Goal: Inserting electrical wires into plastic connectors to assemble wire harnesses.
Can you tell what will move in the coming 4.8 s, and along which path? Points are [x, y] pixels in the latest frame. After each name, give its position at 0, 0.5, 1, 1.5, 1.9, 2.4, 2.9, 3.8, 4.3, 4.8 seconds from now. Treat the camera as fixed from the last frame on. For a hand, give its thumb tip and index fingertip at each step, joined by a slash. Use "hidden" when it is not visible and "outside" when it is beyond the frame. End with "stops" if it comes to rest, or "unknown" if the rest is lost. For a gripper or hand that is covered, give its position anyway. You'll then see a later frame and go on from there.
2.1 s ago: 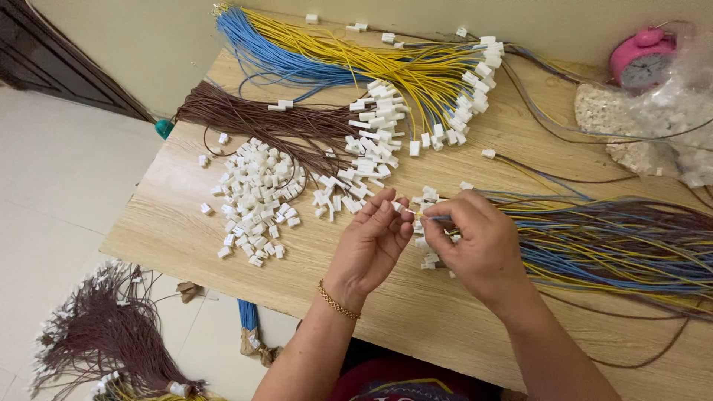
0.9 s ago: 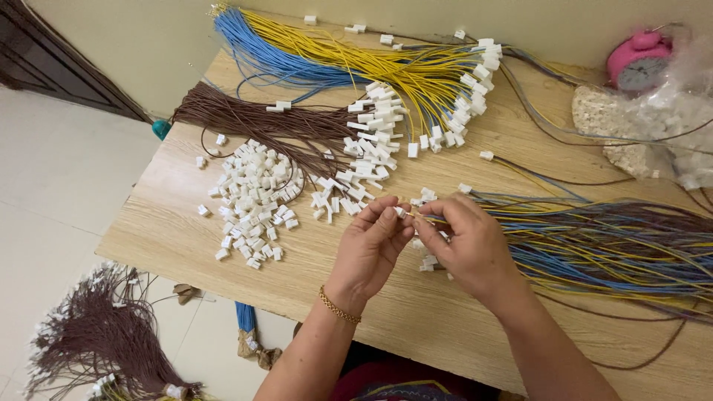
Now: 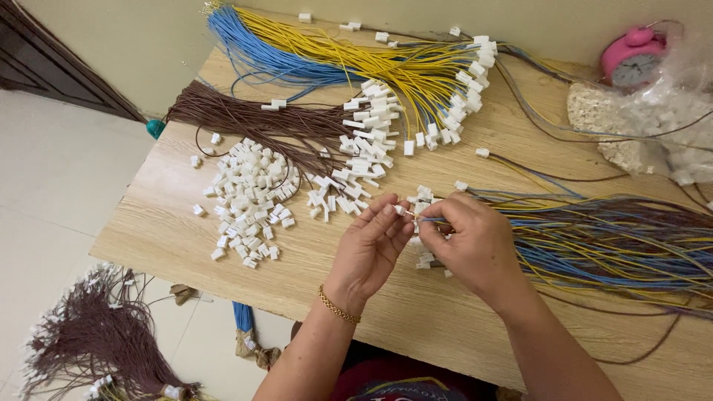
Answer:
small white plastic connector: [400, 209] [407, 218] [396, 211] [397, 211] [401, 213] [406, 218] [387, 218] [381, 235] [390, 195] [417, 204]
yellow and blue wire pair: [428, 218] [427, 224] [425, 216] [424, 215] [424, 216] [426, 221] [427, 216] [407, 241] [429, 213] [452, 231]
brown wire with white plug: hidden hidden hidden hidden hidden hidden hidden [299, 152] [477, 235] [521, 239]
left hand: [386, 209]/[392, 198] [398, 218]/[403, 208] [386, 212]/[392, 201] [387, 212]/[391, 201] [390, 212]/[394, 202] [396, 220]/[398, 210] [378, 219]/[381, 211] [374, 231]/[384, 224] [381, 185]/[394, 180] [411, 194]/[421, 190]
right hand: [421, 224]/[427, 216] [417, 226]/[423, 220] [437, 208]/[433, 202] [424, 221]/[427, 215] [423, 223]/[430, 218] [416, 222]/[424, 220] [460, 214]/[458, 206] [365, 180]/[378, 177] [627, 308]/[629, 302] unknown

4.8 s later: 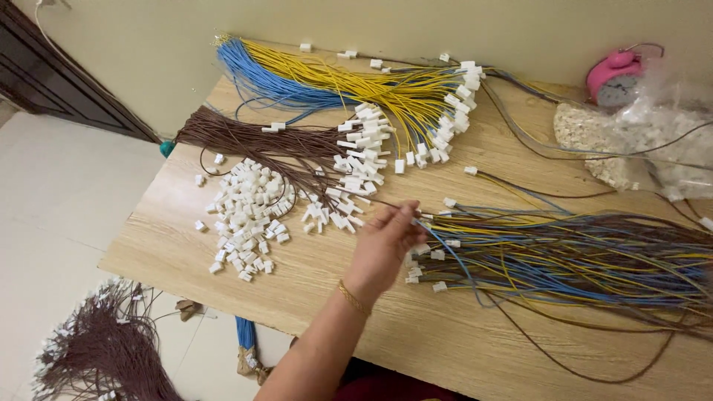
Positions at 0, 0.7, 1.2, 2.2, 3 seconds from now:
small white plastic connector: [412, 219] [388, 229] [389, 229] stops
yellow and blue wire pair: [446, 246] [407, 238] [407, 235] [406, 236] [402, 238]
brown wire with white plug: [513, 254] [390, 211] [406, 235] [411, 242] [416, 246]
left hand: [406, 209]/[416, 206] [382, 226]/[391, 220] [376, 221]/[385, 215] [376, 221]/[386, 222] [384, 231]/[387, 226]

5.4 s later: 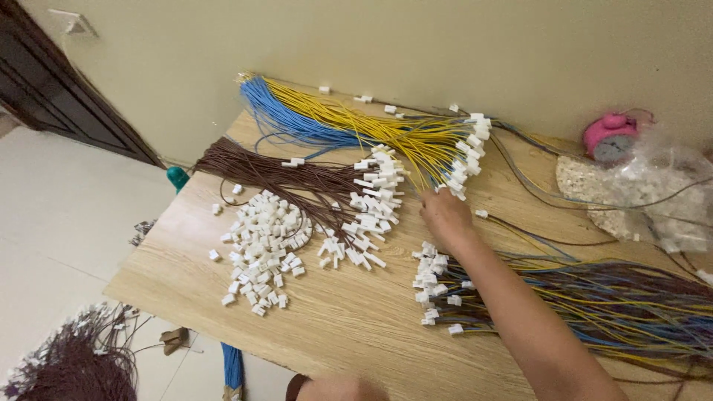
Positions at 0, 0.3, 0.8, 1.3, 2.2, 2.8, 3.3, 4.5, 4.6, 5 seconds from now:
yellow and blue wire pair: [384, 148] [420, 154] [573, 291] [510, 273] [470, 307] [432, 263] [431, 259] [427, 265] stops
left hand: [387, 378]/[384, 375] [399, 292]/[399, 270] [482, 200]/[496, 215] [420, 208]/[436, 211] [390, 308]/[391, 291] [310, 267]/[315, 257] [386, 253]/[395, 244] [389, 254]/[393, 243] stops
right hand: [419, 211]/[426, 204] [468, 177]/[471, 177] unknown

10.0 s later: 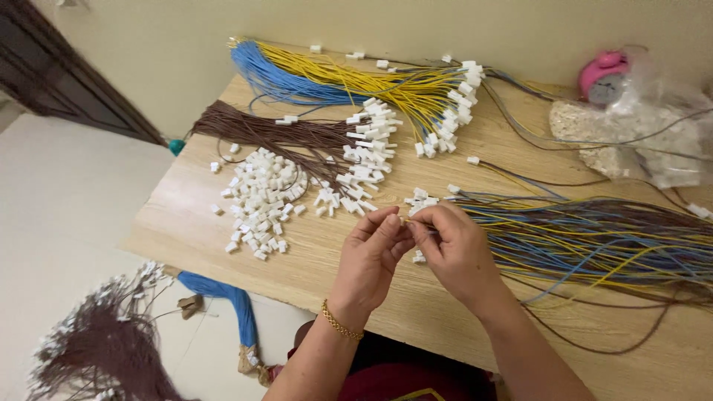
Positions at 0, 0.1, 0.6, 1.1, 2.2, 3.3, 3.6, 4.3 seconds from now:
yellow and blue wire pair: [419, 223] [418, 222] [408, 218] [398, 214] [392, 222] [394, 222] [392, 224] [371, 238]
small white plastic connector: [401, 219] [402, 221] [373, 213] [381, 213] [374, 219] [384, 221] [377, 224] [358, 240]
left hand: [390, 218]/[395, 210] [391, 221]/[394, 213] [362, 215]/[364, 210] [368, 211]/[371, 208] [360, 216]/[366, 211] [375, 220]/[376, 215] [365, 224]/[369, 218] [347, 240]/[349, 236]
right hand: [412, 225]/[416, 220] [413, 225]/[416, 219] [425, 206]/[432, 193] [398, 221]/[402, 210] [389, 225]/[395, 219] [390, 223]/[396, 219] [385, 228]/[391, 222] [364, 230]/[372, 229]

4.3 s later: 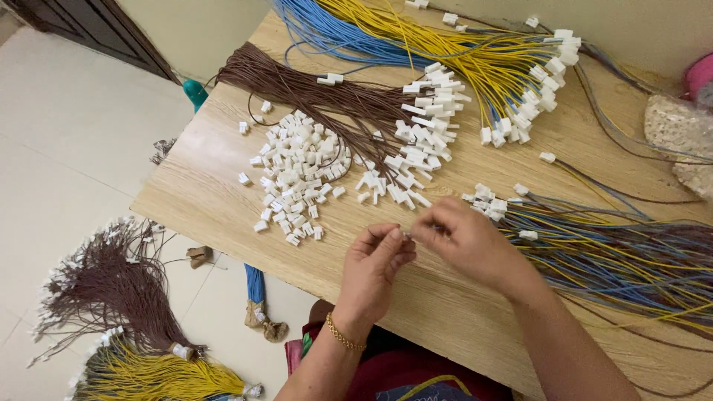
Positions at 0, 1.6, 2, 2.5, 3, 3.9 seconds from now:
yellow and blue wire pair: [421, 235] [502, 246] [476, 235] [442, 220] [450, 222] [450, 221]
small white plastic connector: [404, 235] [451, 212] [436, 212] [417, 213] [429, 219] [432, 219]
brown wire with white plug: hidden [490, 221] [395, 223] [461, 232] [473, 234] [474, 237]
left hand: [392, 233]/[394, 229] [446, 204]/[455, 203] [459, 244]/[460, 231] [402, 210]/[412, 200] [416, 215]/[426, 206] [419, 215]/[430, 207]

